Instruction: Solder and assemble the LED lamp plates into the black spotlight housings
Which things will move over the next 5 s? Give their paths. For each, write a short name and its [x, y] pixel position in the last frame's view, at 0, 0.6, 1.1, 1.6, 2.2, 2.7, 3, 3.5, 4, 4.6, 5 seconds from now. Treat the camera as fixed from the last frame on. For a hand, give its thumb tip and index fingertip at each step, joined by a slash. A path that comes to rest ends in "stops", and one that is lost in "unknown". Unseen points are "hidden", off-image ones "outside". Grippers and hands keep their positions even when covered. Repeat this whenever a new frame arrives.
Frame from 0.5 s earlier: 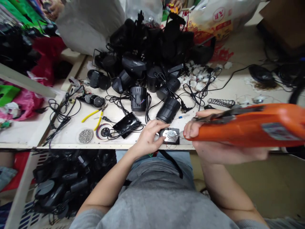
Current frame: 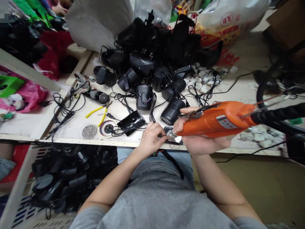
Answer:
orange electric screwdriver: [214, 121] [206, 119] [254, 123] [260, 88] [260, 88] [256, 74] [247, 94] [237, 127] [241, 131] [226, 130] [251, 132]
small round clear lens: [171, 132] [171, 132] [171, 132] [171, 132] [198, 127] [206, 125] hidden hidden hidden hidden hidden
left hand: [168, 135]/[164, 137] [169, 135]/[166, 137] [169, 133]/[168, 134] [172, 142]/[170, 142] [171, 140]/[169, 140] [171, 137]/[170, 137] [176, 144]/[174, 144] [173, 148]/[175, 149] [174, 147]/[175, 148] [175, 146]/[175, 148] [174, 140]/[172, 142]
right hand: [230, 133]/[186, 113] [217, 130]/[178, 116] [280, 142]/[213, 105] [215, 124]/[222, 114] [195, 131]/[192, 124] [207, 101]/[209, 89] [207, 108]/[215, 91] [262, 143]/[202, 114] [268, 157]/[200, 118] [243, 146]/[198, 122] [296, 152]/[207, 117]

